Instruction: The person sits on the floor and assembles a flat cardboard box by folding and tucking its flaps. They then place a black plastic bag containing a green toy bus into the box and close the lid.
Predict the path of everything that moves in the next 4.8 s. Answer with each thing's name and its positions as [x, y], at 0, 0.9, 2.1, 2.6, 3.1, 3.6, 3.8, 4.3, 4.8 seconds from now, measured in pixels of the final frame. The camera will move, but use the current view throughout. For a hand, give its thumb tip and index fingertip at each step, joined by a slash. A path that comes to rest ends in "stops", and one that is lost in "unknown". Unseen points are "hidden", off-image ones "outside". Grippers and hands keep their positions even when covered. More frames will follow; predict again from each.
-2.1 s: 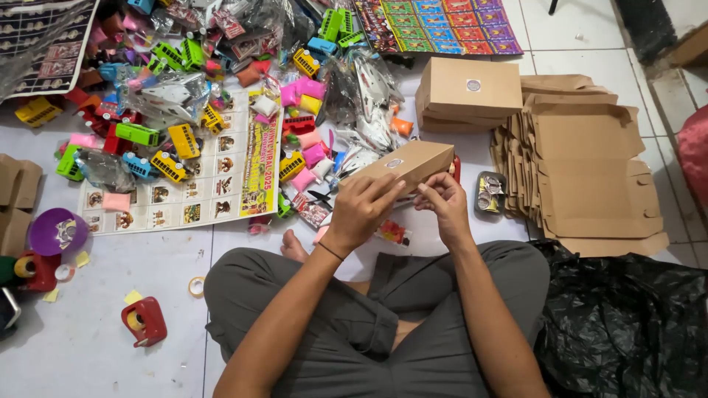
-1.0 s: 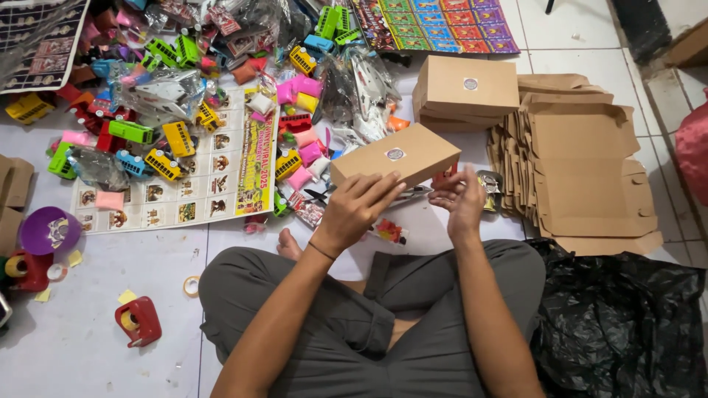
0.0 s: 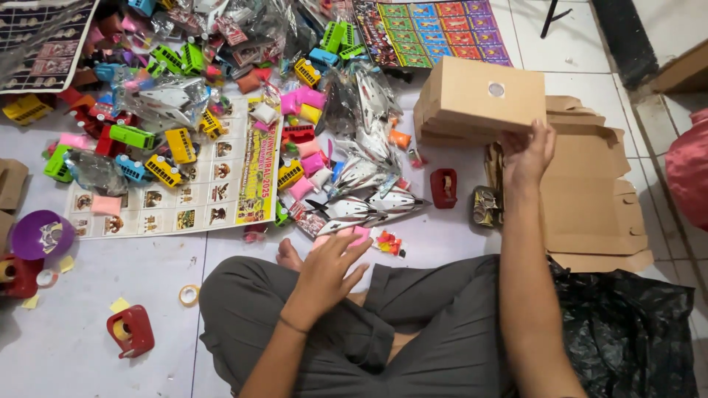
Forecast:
left hand: [365, 266]/[375, 241] [360, 272]/[360, 250] [399, 258]/[402, 239] [385, 250]/[392, 215] [374, 231]/[393, 202] [403, 271]/[415, 251] [395, 268]/[415, 267] [392, 232]/[403, 231] [432, 267]/[411, 258]
right hand: [541, 116]/[541, 116] [530, 119]/[534, 123] [372, 236]/[364, 235] [366, 234]/[363, 239] [436, 224]/[431, 202] [397, 238]/[365, 241] [387, 261]/[360, 262] [400, 237]/[382, 227] [403, 247]/[390, 245]

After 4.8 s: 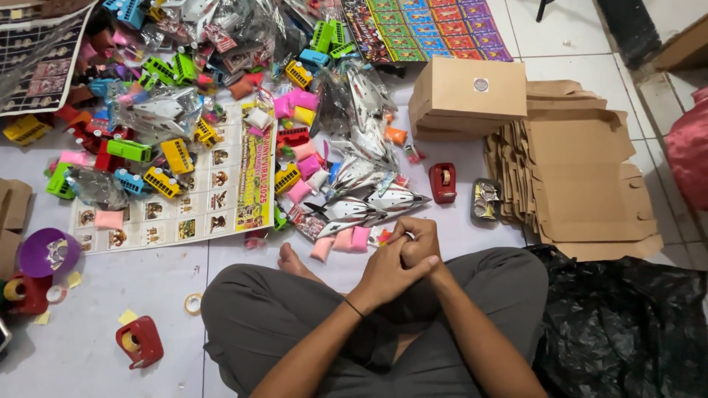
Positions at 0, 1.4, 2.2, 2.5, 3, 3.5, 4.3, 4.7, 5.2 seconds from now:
flat die-cut cardboard box blank: [586, 177] [583, 177] [504, 166] [360, 179] [368, 175] [370, 197] [370, 217] [381, 222] [369, 212]
left hand: [433, 263]/[412, 254] [405, 252]/[404, 228] [412, 230]/[419, 204] [368, 185]/[367, 185] [324, 170]/[321, 159] [291, 161]/[305, 159] [307, 171]/[312, 172] [319, 180]/[327, 178] [297, 166]/[304, 167]
right hand: [404, 243]/[390, 242] [533, 173]/[541, 180] [504, 190]/[500, 174] [350, 235]/[343, 222] [426, 164]/[437, 148] [443, 167]/[434, 192] [445, 170]/[449, 152] [480, 159]/[463, 171] [425, 199]/[428, 188]

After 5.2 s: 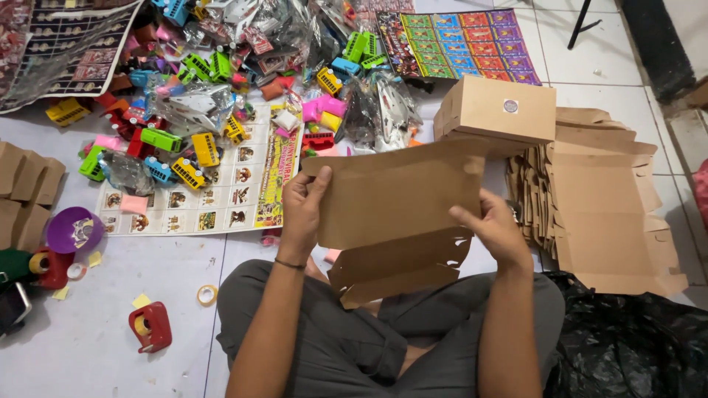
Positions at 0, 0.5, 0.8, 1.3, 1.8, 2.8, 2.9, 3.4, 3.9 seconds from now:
flat die-cut cardboard box blank: [398, 221] [411, 202] [396, 197] [381, 197] [370, 194] stops
left hand: [325, 169]/[331, 171] [363, 201]/[361, 182] [346, 181]/[343, 174] [341, 197]/[316, 175] [417, 253]/[407, 223] [417, 246]/[413, 239] [418, 247]/[415, 239] [421, 251]/[417, 235] [422, 252]/[417, 236]
right hand: [448, 213]/[451, 202] [458, 182]/[455, 193] [459, 189]/[460, 196] [433, 211]/[437, 214] [425, 211]/[423, 215] [435, 229]/[437, 217] [434, 230]/[439, 213] [428, 234]/[437, 211] [424, 234]/[434, 212]

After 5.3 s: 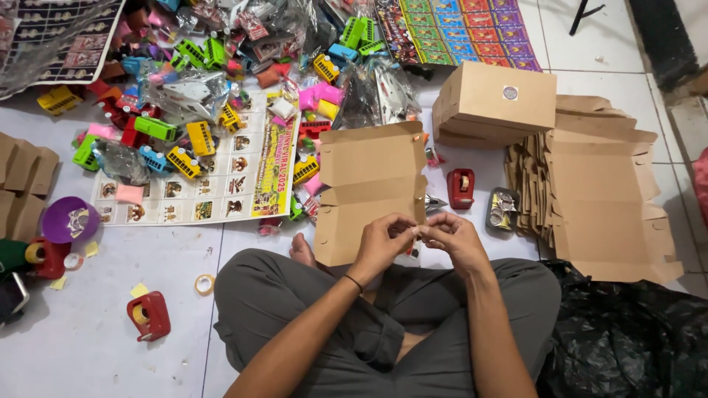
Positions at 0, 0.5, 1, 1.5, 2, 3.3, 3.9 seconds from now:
left hand: [418, 234]/[416, 225] [418, 232]/[415, 225] [414, 232]/[415, 223] [412, 232]/[413, 223] [415, 233]/[415, 223] [406, 231]/[411, 220] [389, 205]/[387, 195]
right hand: [421, 231]/[426, 223] [422, 232]/[429, 220] [425, 233]/[426, 216] [423, 233]/[425, 215] [421, 233]/[427, 213] [413, 230]/[422, 223] [444, 218]/[446, 223]

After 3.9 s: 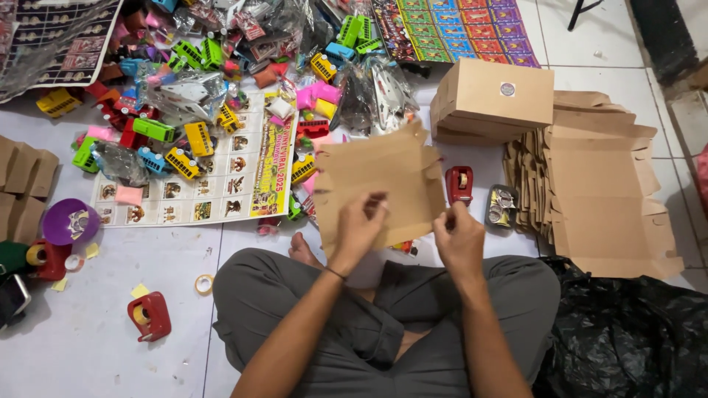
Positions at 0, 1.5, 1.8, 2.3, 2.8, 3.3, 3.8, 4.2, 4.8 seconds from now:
flat die-cut cardboard box blank: [379, 188] [388, 181] [392, 178] [391, 170] [393, 164] stops
left hand: [388, 205]/[385, 195] [341, 209]/[332, 210] [349, 212]/[342, 210] [345, 209]/[343, 207] [354, 210]/[352, 212] [359, 215]/[354, 216] [361, 214]/[356, 214] [363, 214]/[358, 217] [364, 215]/[364, 217]
right hand: [443, 218]/[445, 222] [437, 211]/[446, 202] [439, 195]/[441, 187] [362, 235]/[360, 232] [375, 216]/[373, 217] [376, 216]/[375, 217] [377, 216]/[377, 218] [376, 216]/[377, 217] [378, 218]/[377, 210]

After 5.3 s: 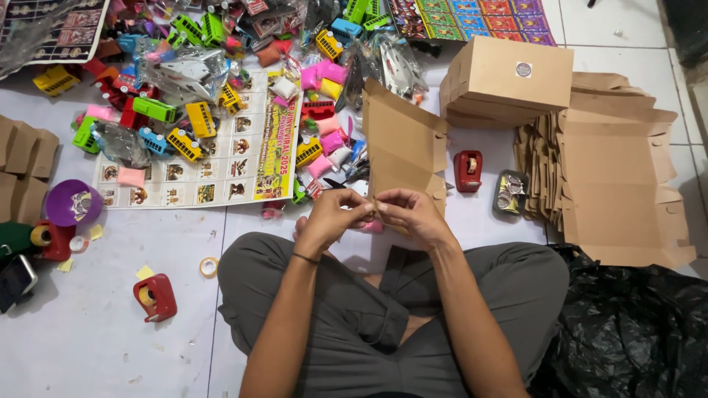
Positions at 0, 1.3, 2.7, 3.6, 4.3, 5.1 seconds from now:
flat die-cut cardboard box blank: [405, 149] [401, 168] [405, 176] [389, 175] [384, 183] [383, 181]
left hand: [372, 207]/[369, 205] [363, 215]/[351, 220] [365, 220]/[357, 214] [347, 206]/[337, 198] [337, 200]/[325, 172] [333, 198]/[324, 169]
right hand: [377, 208]/[378, 196] [368, 218]/[364, 206] [441, 201]/[449, 192] [441, 176]/[443, 176] [439, 181]/[438, 182] [437, 180]/[440, 185]

